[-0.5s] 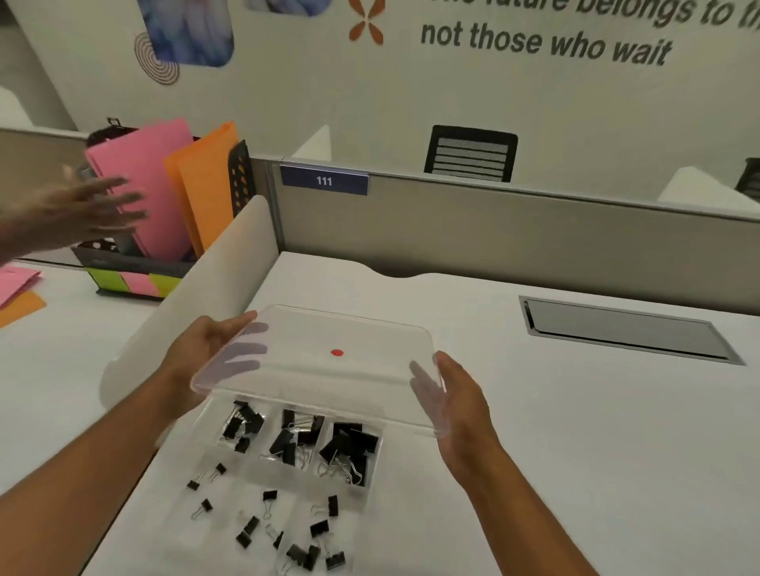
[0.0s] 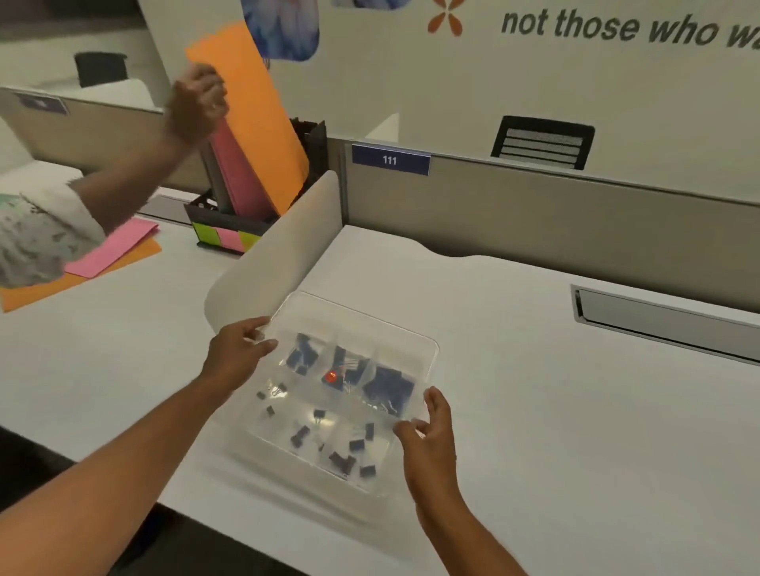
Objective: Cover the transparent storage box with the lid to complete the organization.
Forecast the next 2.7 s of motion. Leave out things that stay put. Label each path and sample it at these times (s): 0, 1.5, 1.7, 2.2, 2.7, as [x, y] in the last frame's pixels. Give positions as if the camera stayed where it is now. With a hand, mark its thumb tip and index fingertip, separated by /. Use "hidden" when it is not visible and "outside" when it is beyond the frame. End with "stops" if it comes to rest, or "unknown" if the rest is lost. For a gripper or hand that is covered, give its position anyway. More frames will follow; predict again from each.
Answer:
left hand: [275, 340]/[267, 319] [280, 333]/[282, 328] [301, 302]/[306, 314] [312, 311]/[311, 313] [305, 348]/[300, 320]
right hand: [397, 418]/[427, 383] [406, 377]/[439, 366] [430, 341]/[425, 355] [426, 341]/[430, 353] [414, 365]/[434, 353]

